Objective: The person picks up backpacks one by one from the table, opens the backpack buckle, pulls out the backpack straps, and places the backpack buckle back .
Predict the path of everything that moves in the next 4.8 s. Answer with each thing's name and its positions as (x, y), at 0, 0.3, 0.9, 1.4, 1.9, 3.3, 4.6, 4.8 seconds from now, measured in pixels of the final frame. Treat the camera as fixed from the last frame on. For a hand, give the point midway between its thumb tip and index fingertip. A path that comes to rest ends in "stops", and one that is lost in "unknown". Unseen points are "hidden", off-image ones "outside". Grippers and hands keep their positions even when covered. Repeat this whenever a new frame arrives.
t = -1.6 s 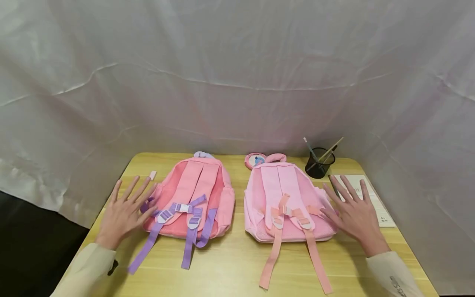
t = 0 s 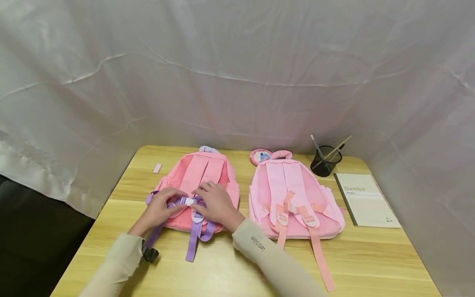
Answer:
white plastic buckle: (189, 201) (189, 202) (191, 201) (199, 201) stops
left hand: (188, 201) (188, 202) (190, 202) (199, 203) stops
right hand: (193, 199) (194, 203) (196, 203) (203, 203) stops

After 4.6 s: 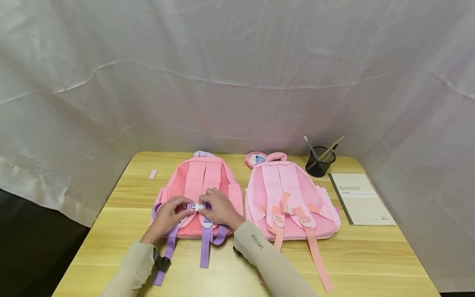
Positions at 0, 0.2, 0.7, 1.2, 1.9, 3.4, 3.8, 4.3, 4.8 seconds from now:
right hand: (202, 210) (202, 209) (203, 207) (206, 204) (211, 206) (210, 201) (211, 197) (201, 204) (198, 206)

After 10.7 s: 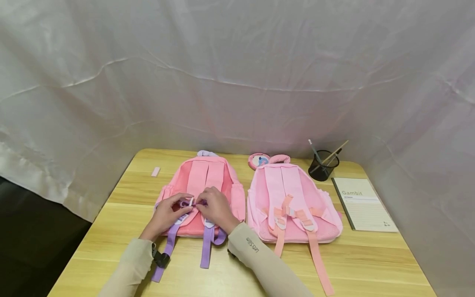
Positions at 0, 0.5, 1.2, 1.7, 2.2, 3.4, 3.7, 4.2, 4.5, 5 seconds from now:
right hand: (198, 205) (195, 205) (196, 198) (194, 201) (194, 201) (196, 199) (196, 198) stops

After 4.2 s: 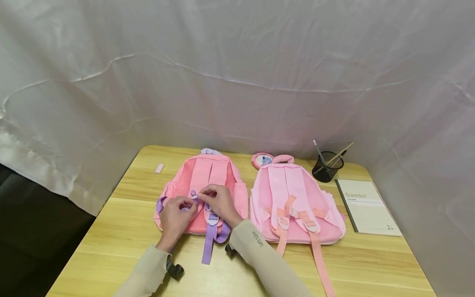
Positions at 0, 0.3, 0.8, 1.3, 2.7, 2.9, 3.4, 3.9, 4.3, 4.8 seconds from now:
left hand: (197, 204) (197, 206) (197, 201) (199, 203) (198, 189) (198, 189) (195, 189) stops

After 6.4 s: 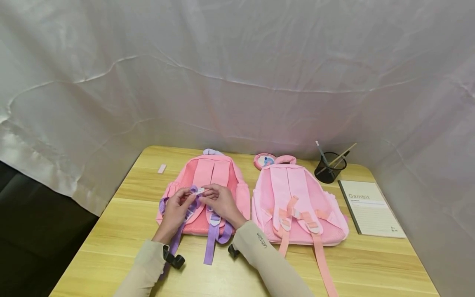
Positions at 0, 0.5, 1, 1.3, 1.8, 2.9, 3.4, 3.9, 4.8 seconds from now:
left hand: (197, 193) (198, 193) (198, 196) (199, 199) (202, 203) stops

